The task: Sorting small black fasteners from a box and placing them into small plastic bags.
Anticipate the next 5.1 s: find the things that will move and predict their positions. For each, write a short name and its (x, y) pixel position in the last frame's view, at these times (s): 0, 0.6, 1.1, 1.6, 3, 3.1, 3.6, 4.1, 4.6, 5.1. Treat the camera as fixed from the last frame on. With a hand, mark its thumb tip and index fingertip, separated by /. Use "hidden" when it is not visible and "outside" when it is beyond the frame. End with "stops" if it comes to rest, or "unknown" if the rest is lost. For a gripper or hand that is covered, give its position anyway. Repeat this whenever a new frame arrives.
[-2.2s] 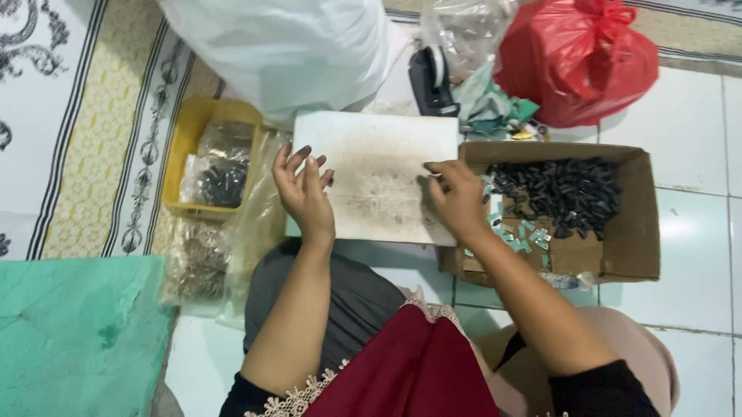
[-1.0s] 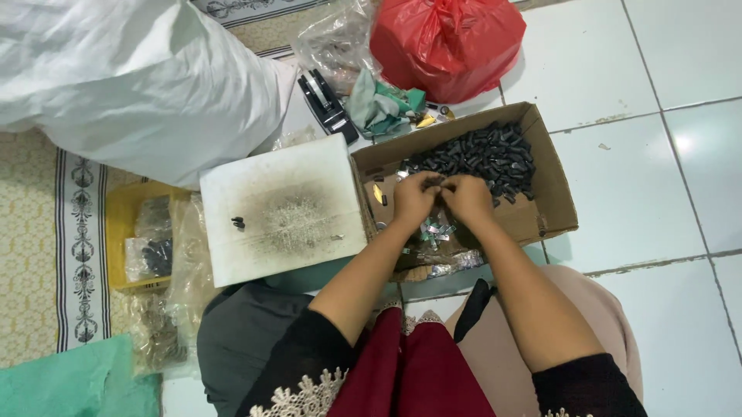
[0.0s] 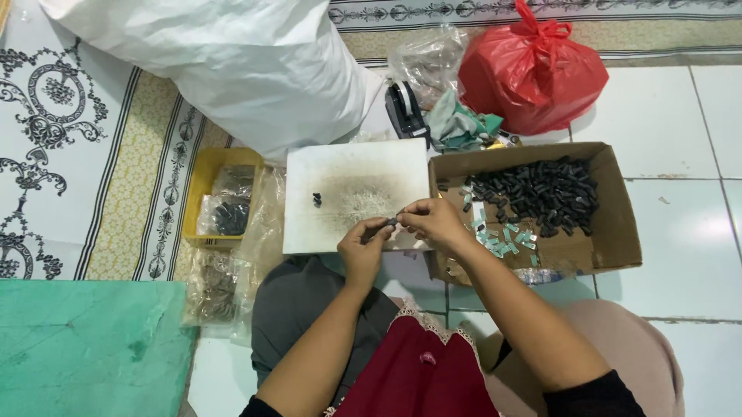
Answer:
small black fastener: (393, 220) (388, 207) (385, 206) (382, 208) (322, 189) (321, 190) stops
left hand: (391, 227)/(384, 222) (384, 214)/(383, 207) (381, 212)/(380, 205) (378, 211)/(376, 205) (287, 189)/(288, 176) (288, 188)/(290, 176) (289, 186)/(288, 174) (344, 192)/(344, 177) (497, 230)/(502, 225) (500, 229)/(501, 221)
right hand: (399, 220)/(401, 217) (392, 202)/(393, 200) (388, 199)/(388, 198) (383, 201)/(379, 199) (322, 185)/(323, 181) (322, 187)/(323, 182) (325, 187)/(323, 182) (443, 193)/(440, 184) (508, 218)/(508, 215) (507, 222)/(508, 215)

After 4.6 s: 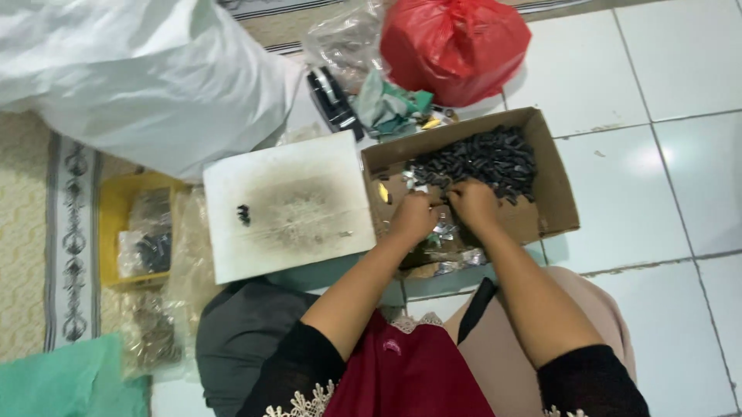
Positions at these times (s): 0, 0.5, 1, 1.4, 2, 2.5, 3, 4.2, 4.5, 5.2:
small black fastener: hidden (446, 196) (395, 207) (320, 223) (292, 209) (283, 208) (280, 204) (205, 193) (228, 198) (230, 203)
left hand: (437, 210)/(442, 203) (442, 207)/(442, 198) (397, 219)/(391, 204) (322, 233)/(312, 221) (300, 215)/(294, 208) (286, 212)/(287, 205) (283, 210)/(280, 202) (206, 201)/(203, 195) (193, 207)/(187, 193) (205, 201)/(202, 188)
right hand: (450, 193)/(450, 189) (449, 197)/(450, 190) (397, 207)/(402, 200) (319, 227)/(324, 220) (292, 214)/(295, 209) (287, 194)/(291, 189) (281, 201)/(282, 199) (214, 194)/(213, 187) (232, 198)/(232, 192) (238, 202)/(236, 196)

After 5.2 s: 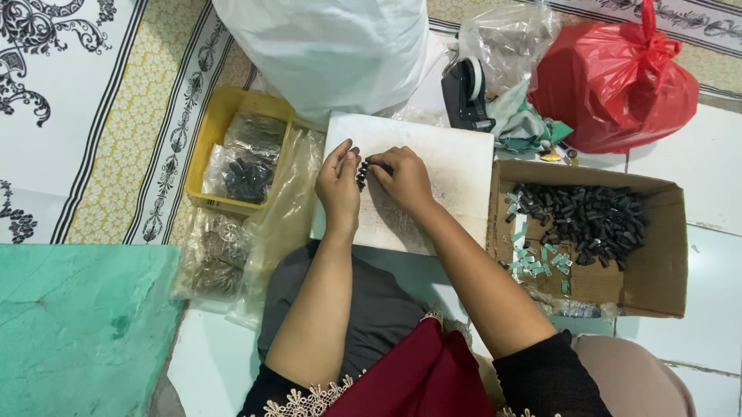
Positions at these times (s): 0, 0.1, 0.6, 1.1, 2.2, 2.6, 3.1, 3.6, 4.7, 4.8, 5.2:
small black fastener: hidden hidden hidden hidden (503, 245) (465, 242) (463, 227) (461, 222) (416, 177) (400, 171) (367, 157)
left hand: (350, 155)/(349, 140) (348, 155)/(347, 140) (389, 163)/(386, 146) (538, 249)/(541, 244) (513, 241)/(503, 240) (465, 254)/(464, 241) (467, 236)/(462, 218) (463, 227)/(458, 217) (357, 160)/(352, 140) (328, 158)/(327, 140) (334, 148)/(339, 137)
right hand: (371, 167)/(371, 160) (372, 168)/(371, 160) (490, 189)/(489, 176) (553, 235)/(555, 226) (509, 256)/(525, 239) (476, 249)/(478, 243) (480, 227)/(481, 225) (472, 220)/(475, 224) (422, 178)/(426, 172) (406, 173)/(410, 165) (374, 157)/(376, 149)

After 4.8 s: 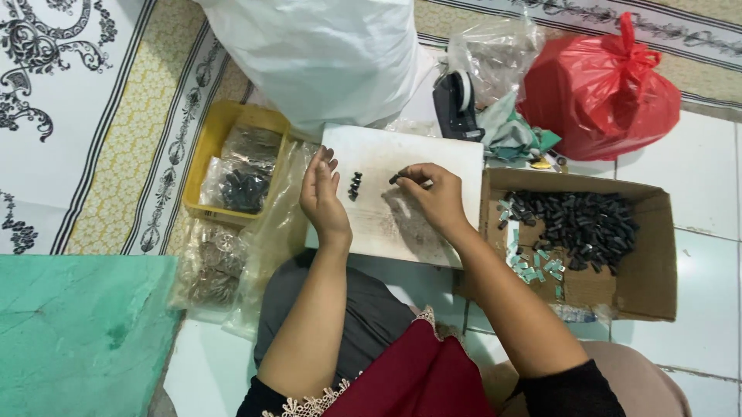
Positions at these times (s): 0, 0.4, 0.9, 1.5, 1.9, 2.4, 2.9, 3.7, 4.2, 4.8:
small black fastener: (394, 178) (362, 165) stops
small black fastener: hidden hidden hidden hidden hidden (551, 245) (535, 243) (450, 239) (445, 217) (431, 211)
left hand: (323, 166)/(322, 149) (329, 156)/(334, 146) (333, 155)/(337, 145) (386, 181)/(393, 165) (528, 242)/(540, 237) (540, 259)/(545, 244) (534, 251)/(540, 242) (444, 245)/(447, 240) (438, 225)/(438, 216) (429, 218)/(427, 207)
right hand: (399, 180)/(403, 172) (369, 165)/(370, 157) (368, 167)/(366, 160) (499, 196)/(499, 187) (571, 249)/(568, 240) (550, 259)/(551, 249) (531, 252)/(539, 241) (459, 244)/(463, 233) (456, 219)/(457, 213) (439, 210)/(436, 205)

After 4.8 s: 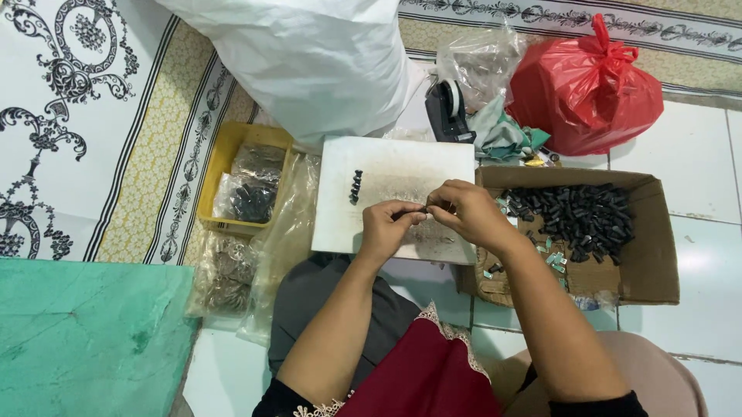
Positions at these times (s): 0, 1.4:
small black fastener: (425, 208) (359, 197)
left hand: (425, 215)/(422, 205) (322, 183)/(319, 166)
right hand: (432, 206)/(430, 202) (364, 195)/(366, 190)

